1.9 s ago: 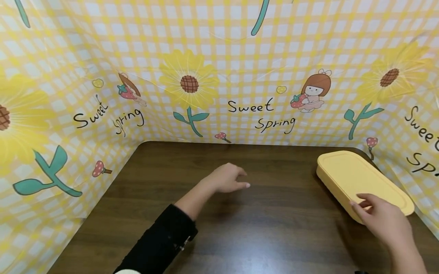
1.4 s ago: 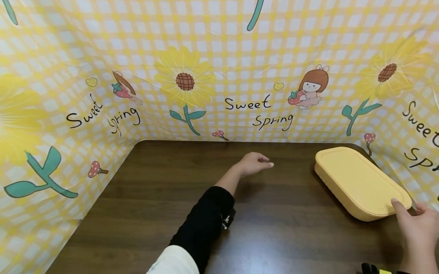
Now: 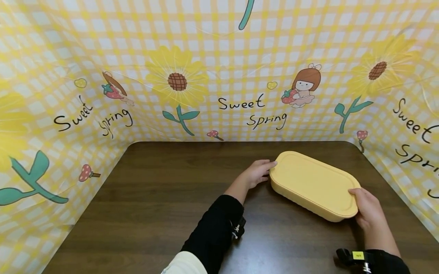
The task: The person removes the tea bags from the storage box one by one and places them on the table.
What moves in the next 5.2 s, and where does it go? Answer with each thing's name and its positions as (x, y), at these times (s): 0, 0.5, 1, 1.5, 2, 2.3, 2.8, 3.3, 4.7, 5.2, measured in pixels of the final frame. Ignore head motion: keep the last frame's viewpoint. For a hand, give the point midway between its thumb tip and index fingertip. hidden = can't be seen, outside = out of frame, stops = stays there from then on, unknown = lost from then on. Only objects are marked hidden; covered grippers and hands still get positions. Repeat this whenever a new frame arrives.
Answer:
yellow storage box: (312, 195) (309, 193) (282, 194) (245, 212) (242, 216) stops
yellow box lid: (315, 183) (312, 182) (283, 182) (247, 199) (246, 202) (246, 202) (246, 203) (246, 204) (255, 199) (294, 185)
left hand: (266, 161) (271, 167) (244, 172) (207, 195) (204, 201) (204, 201) (203, 200) (202, 198) (207, 187) (199, 176)
right hand: (340, 187) (336, 183) (306, 179) (275, 187) (272, 190) (273, 189) (272, 190) (275, 198) (286, 192) (318, 189)

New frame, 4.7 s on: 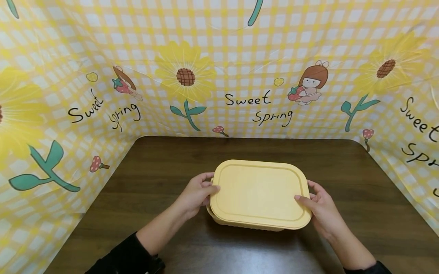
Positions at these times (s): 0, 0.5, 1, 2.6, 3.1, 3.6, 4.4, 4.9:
yellow storage box: (251, 213) (251, 213) (251, 213) (251, 213) (252, 201) (252, 201) (239, 195) (225, 190)
yellow box lid: (260, 193) (299, 181) (342, 184) hidden (344, 185) stops
left hand: (213, 180) (205, 170) (202, 178) (207, 187) (211, 190) (211, 189) (200, 177) (189, 169)
right hand: (290, 187) (322, 185) (363, 190) unknown

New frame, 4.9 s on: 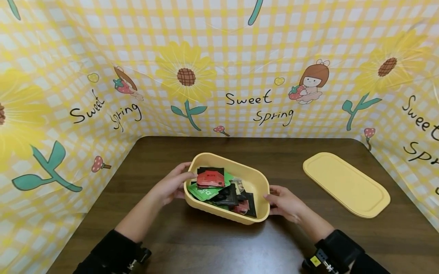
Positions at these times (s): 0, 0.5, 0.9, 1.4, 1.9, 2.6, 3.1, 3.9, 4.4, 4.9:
red and black tea bag: (211, 177) (211, 177) (216, 178) (220, 179) (220, 182) (290, 168) (323, 214) (326, 221) stops
right hand: (255, 192) (251, 177) (216, 174) (214, 183) (219, 187) (289, 168) (320, 207) (317, 204) (275, 179) (225, 184)

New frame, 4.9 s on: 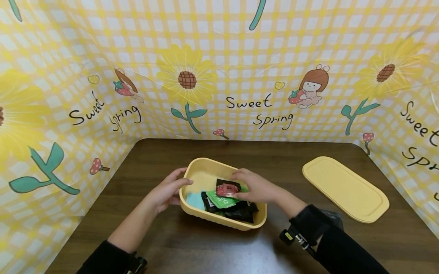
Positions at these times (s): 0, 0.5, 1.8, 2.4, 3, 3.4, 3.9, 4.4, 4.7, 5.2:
pink and black patterned tea bag: (228, 189) (233, 187) (315, 207) (314, 207) (322, 205) stops
bright green tea bag: (224, 199) (224, 199) (224, 199) (224, 199) (224, 199) (233, 194) (231, 196) (246, 183) (284, 183) (315, 212)
right hand: (225, 187) (227, 187) (310, 214) (305, 213) (247, 190) (227, 191) (223, 196) (238, 185) (275, 186) (304, 211)

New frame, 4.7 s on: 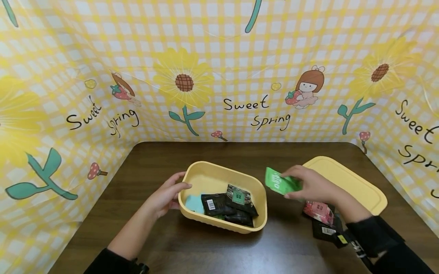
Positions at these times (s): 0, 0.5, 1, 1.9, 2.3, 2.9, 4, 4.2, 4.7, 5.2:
bright green tea bag: (283, 183) (315, 211) (315, 213) (330, 217) stops
dark green patterned tea bag: (241, 199) (241, 199) (241, 199) (239, 197) (237, 197) (246, 185) (315, 202) (315, 202) (318, 203) (325, 204)
black tea bag with barcode: (217, 205) (217, 205) (217, 205) (217, 205) (217, 205) (217, 205) (217, 205) (217, 205) (217, 205) (234, 204)
right hand: (274, 187) (304, 211) (304, 214) (231, 197) (228, 200) (242, 185) (304, 209) (304, 210) (263, 191) (219, 203)

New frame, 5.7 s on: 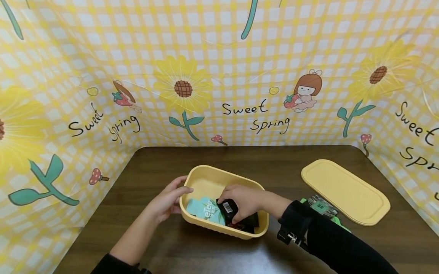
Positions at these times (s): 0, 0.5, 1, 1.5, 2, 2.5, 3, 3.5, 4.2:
black tea bag with barcode: (229, 209) (244, 189) (306, 196) (325, 216) (325, 216) (335, 216) (335, 216) (335, 216) hidden
black tea bag with barcode: (250, 219) (250, 219) (250, 219) (250, 219) (250, 219) (250, 219) (237, 212) (239, 213) (280, 196)
right hand: (219, 212) (233, 193) (291, 199) (309, 214) (304, 210) (245, 199) (230, 210) (231, 211) (268, 195)

